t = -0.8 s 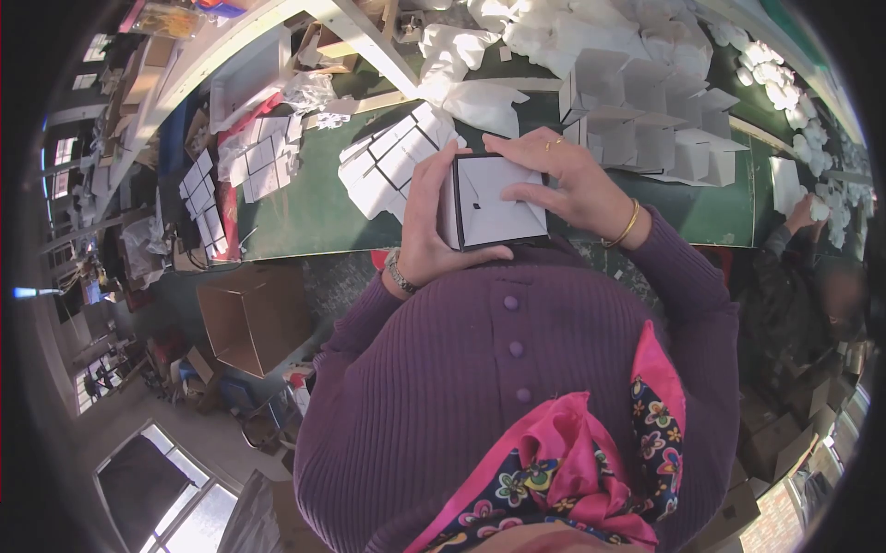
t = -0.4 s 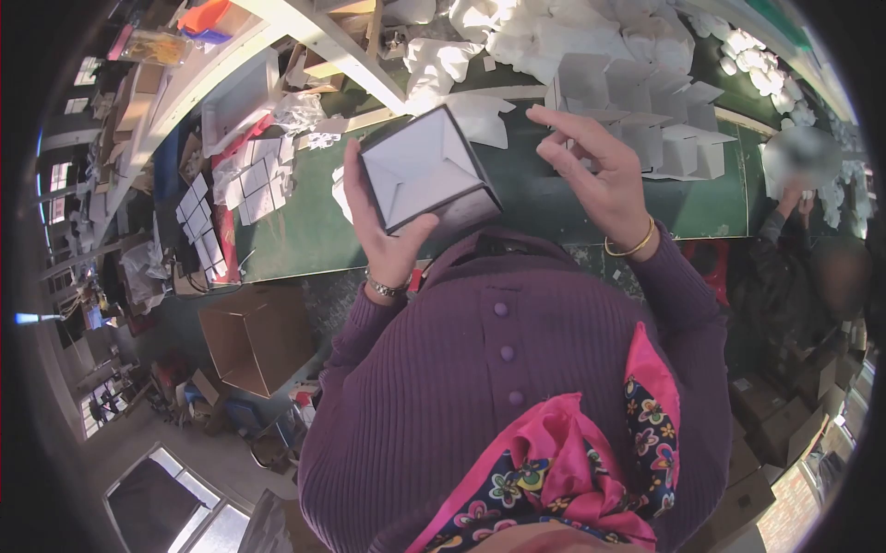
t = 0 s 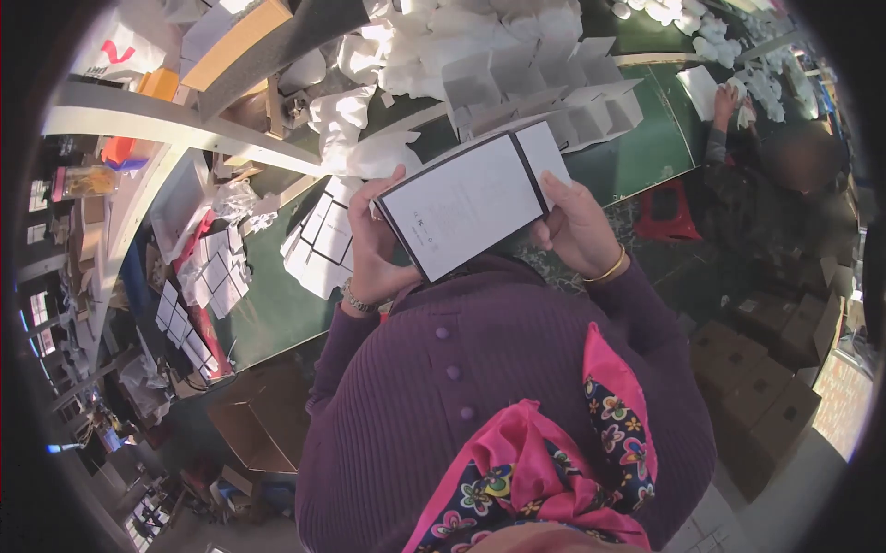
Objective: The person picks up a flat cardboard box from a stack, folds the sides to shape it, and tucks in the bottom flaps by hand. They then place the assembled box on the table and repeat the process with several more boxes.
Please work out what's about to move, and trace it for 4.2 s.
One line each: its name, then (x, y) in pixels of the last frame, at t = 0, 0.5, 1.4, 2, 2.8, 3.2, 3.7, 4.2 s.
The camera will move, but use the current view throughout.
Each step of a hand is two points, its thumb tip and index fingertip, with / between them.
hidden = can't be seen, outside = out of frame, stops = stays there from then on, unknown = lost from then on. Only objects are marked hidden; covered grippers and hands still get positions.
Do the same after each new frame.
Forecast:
white cardboard box with black edges: (468, 198) (641, 167) (621, 149) stops
white cardboard box with black edges: (323, 238) (323, 238) (307, 232) (197, 350) (212, 384) (179, 442) (207, 423) (243, 390)
left hand: (432, 256)/(375, 182) (383, 218)/(372, 208) (343, 220)/(325, 213) (315, 229)/(318, 219) (317, 251)/(293, 226) (316, 261)/(316, 246) (407, 312)/(373, 269) (425, 315)/(357, 223)
right hand: (538, 177)/(509, 182) (629, 171)/(632, 189) (448, 194)/(443, 191) (377, 204)/(344, 203) (363, 200)/(358, 158) (352, 249)/(337, 184) (373, 184)/(355, 182) (411, 253)/(381, 216)

